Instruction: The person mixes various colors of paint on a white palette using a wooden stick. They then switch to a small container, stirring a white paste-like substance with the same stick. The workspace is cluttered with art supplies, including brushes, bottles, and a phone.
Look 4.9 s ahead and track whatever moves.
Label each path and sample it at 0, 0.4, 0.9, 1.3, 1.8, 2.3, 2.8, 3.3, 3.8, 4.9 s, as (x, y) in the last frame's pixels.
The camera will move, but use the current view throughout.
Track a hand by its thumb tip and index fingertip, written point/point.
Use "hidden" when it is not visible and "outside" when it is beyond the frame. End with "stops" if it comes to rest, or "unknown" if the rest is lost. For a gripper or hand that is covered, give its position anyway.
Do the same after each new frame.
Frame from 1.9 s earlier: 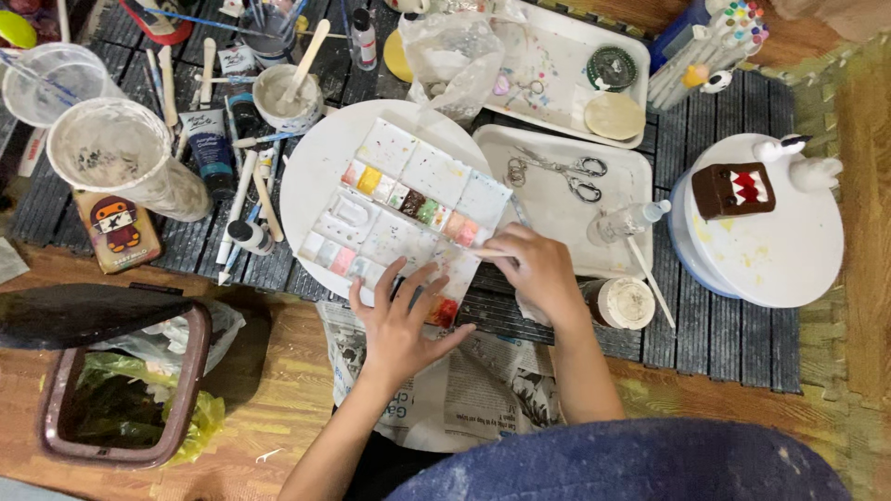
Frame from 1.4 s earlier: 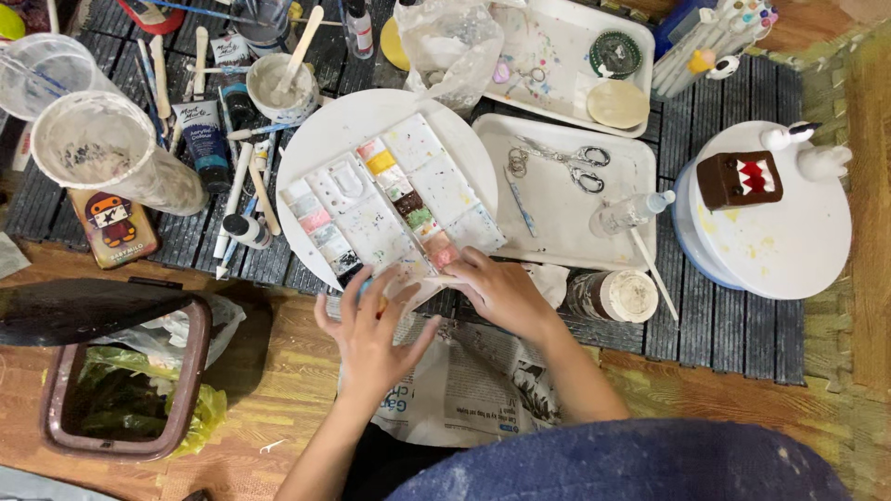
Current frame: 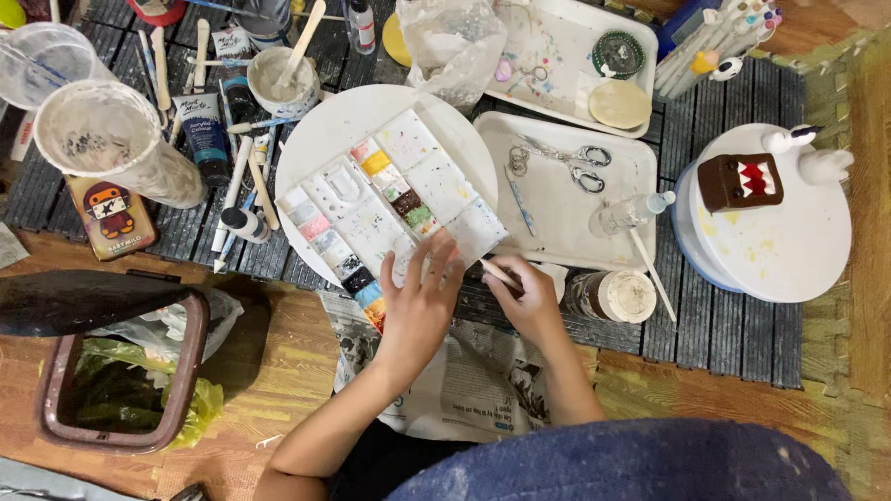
wooden sculpting stick: (503, 276) (522, 254) (486, 278) (513, 275) (484, 265) (462, 273) (538, 281) (478, 282) (517, 285) (509, 234)
left hand: (446, 290)/(452, 264) (440, 291)/(433, 284) (447, 292)/(444, 287) (446, 299)/(442, 294) (440, 296)/(442, 287) (432, 306)/(442, 289) (429, 303)/(433, 291) (433, 299)/(435, 289) (449, 308)/(435, 285) (469, 304)/(465, 277)
right hand: (486, 278)/(493, 264) (511, 260)/(504, 262) (471, 281)/(477, 261) (497, 271)/(504, 254) (489, 271)/(478, 252) (463, 277)/(446, 250) (539, 270)/(525, 272) (472, 275)/(468, 272) (522, 282)/(508, 280) (500, 237)/(496, 226)

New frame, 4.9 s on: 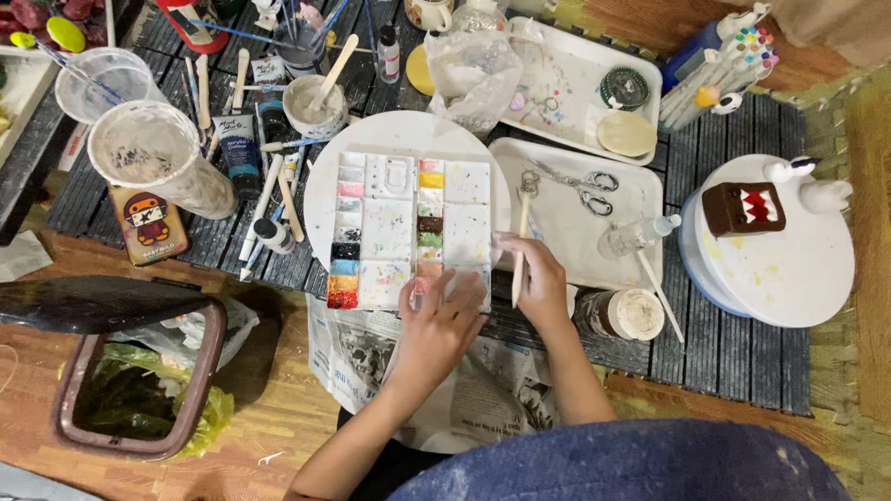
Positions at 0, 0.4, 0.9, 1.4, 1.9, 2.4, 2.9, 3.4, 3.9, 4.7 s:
wooden sculpting stick: (521, 250) (544, 257) (545, 257) (542, 264) (535, 270) (535, 243) (520, 232) (497, 218) (561, 312) (538, 270)
left hand: (481, 317)/(478, 290) (472, 311)/(483, 285) (496, 303)/(494, 288) (499, 297)/(495, 283) (497, 296)/(496, 282) (491, 299)/(489, 291) (477, 300)/(481, 284) (479, 299)/(482, 288) (414, 327)/(411, 320) (449, 324)/(446, 305)
right hand: (512, 252)/(509, 242) (526, 254)/(525, 253) (522, 250)/(522, 249) (526, 255)/(528, 253) (516, 259)/(521, 256) (524, 237)/(521, 234) (500, 240)/(509, 237) (494, 223)/(495, 218) (521, 309)/(551, 317) (518, 262)/(530, 263)

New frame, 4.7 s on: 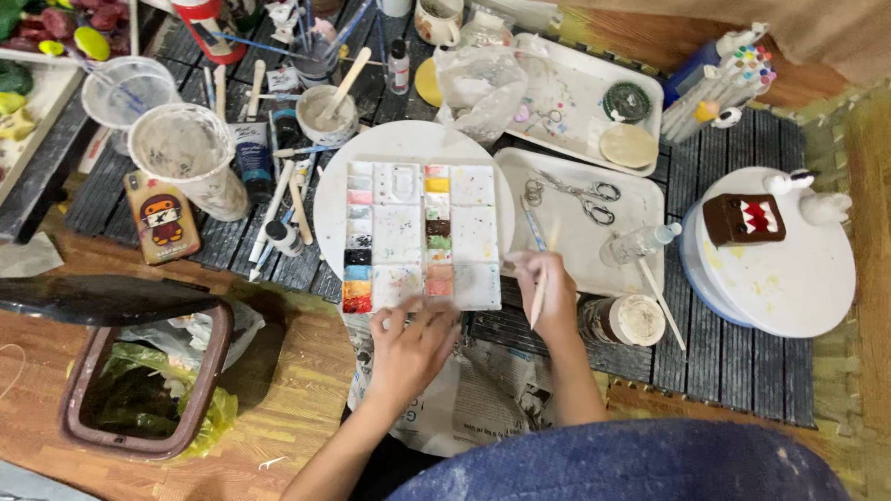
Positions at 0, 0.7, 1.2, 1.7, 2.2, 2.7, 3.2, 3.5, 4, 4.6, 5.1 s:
wooden sculpting stick: (543, 278) (534, 270) (522, 273) (538, 262) (550, 247) (558, 244) (523, 280) (530, 260) (492, 243) (544, 274) (570, 285)
left hand: (454, 328)/(452, 310) (488, 298)/(494, 263) (493, 301)/(498, 263) (486, 303)/(492, 264) (481, 306)/(491, 267) (475, 310)/(488, 271) (468, 303)/(484, 274) (472, 309)/(486, 273) (480, 303)/(492, 270) (474, 343)/(480, 322) (463, 323)/(466, 304)
right hand: (524, 270)/(535, 271) (516, 260)/(525, 256) (506, 260)/(514, 254) (524, 249)/(522, 244) (532, 239)/(523, 239) (541, 237)/(525, 259) (507, 289)/(512, 293) (504, 291)/(518, 282) (503, 258)/(505, 239) (513, 305)/(527, 290) (562, 282)/(541, 289)

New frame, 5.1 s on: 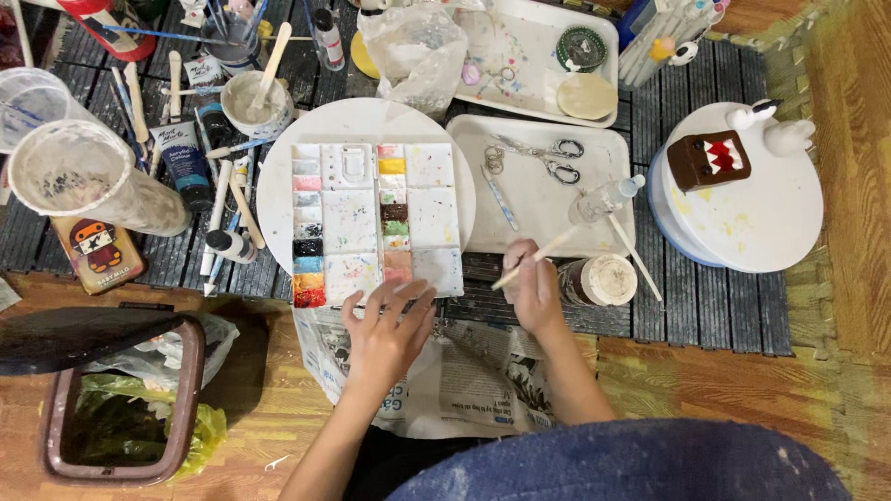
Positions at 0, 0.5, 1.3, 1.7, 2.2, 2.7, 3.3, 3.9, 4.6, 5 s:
wooden sculpting stick: (536, 256) (494, 273) (530, 266) (522, 289) (498, 281) (503, 280) (495, 262) (508, 264) (471, 265) (469, 251)
left hand: (431, 312)/(430, 292) (436, 304)/(453, 272) (434, 308)/(448, 275) (447, 298)/(462, 258) (448, 301)/(463, 265) (445, 300)/(461, 264) (439, 302)/(460, 266) (442, 299)/(459, 267) (434, 309)/(454, 275) (429, 311)/(450, 277)
right hand: (527, 255)/(508, 264) (469, 268)/(481, 262) (498, 267)/(516, 260) (497, 289)/(508, 280) (490, 261)/(499, 267) (498, 256)/(501, 263) (478, 253)/(481, 250) (475, 258)/(494, 250) (455, 257)/(462, 257) (452, 249)/(461, 241)

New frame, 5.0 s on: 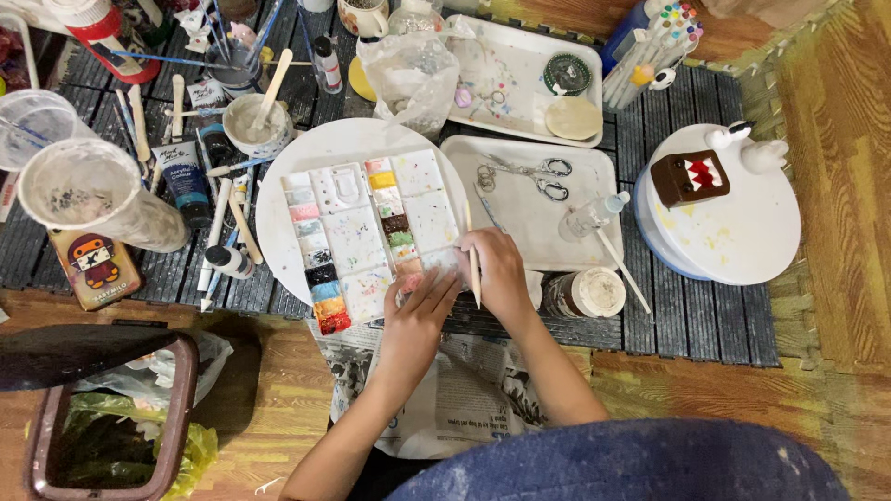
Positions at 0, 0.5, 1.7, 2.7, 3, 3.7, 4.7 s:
white paint palette: (377, 239) (379, 237) (358, 219) (356, 213) (350, 217) stops
wooden sculpting stick: (473, 255) (466, 256) (411, 289) (439, 264) (445, 283) (476, 269) (428, 249)
round white turntable: (362, 218) (362, 218) (368, 207) stops
left hand: (434, 314)/(455, 281) (433, 314)/(455, 281) (405, 327)/(377, 306) (363, 313)/(349, 307) (405, 319)/(394, 306) (400, 352)/(384, 352) (365, 311)/(362, 308)
right hand: (457, 253)/(466, 245) (458, 256)/(458, 250) (406, 287)/(399, 282) (412, 270)/(428, 255) (417, 292)/(438, 278) (455, 259)/(457, 254) (421, 250)/(418, 240)

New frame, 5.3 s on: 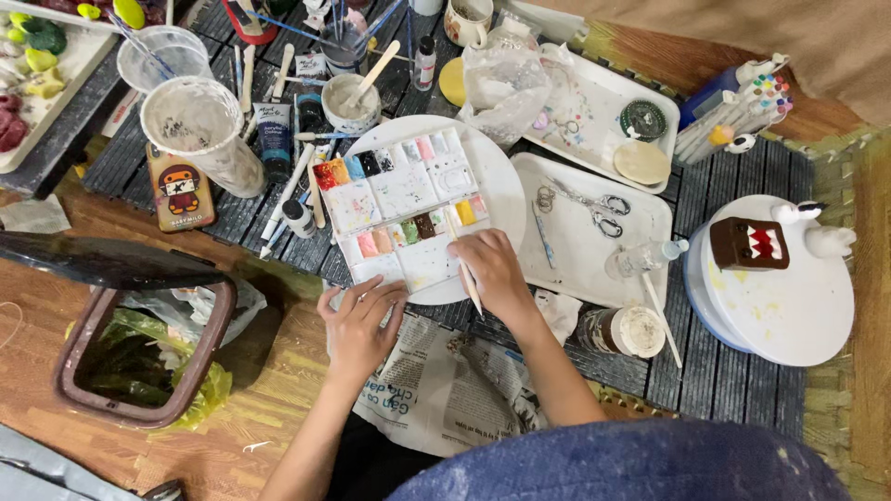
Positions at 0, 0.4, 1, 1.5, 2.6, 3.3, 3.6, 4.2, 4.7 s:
white paint palette: (406, 213) (408, 212) (413, 212) (409, 213) (410, 209) (413, 219) (413, 219) (434, 231) (310, 218)
wooden sculpting stick: (466, 276) (530, 291) (564, 329) (490, 287) (455, 288) (555, 322) (558, 322) (539, 289) (456, 276)
left hand: (399, 302)/(399, 297) (397, 300)/(398, 294) (351, 290)/(371, 282) (412, 314)/(419, 295) (415, 309)/(420, 292) (441, 347)/(453, 333) (364, 300)/(363, 298) (406, 323)/(414, 308) (300, 341)/(301, 329)
right hand: (461, 265)/(456, 253) (494, 280)/(520, 280) (539, 315)/(525, 306) (467, 285)/(474, 286) (438, 280)/(441, 275) (524, 307)/(545, 306) (530, 307)/(546, 307) (522, 264)/(539, 262) (403, 244)/(394, 227)

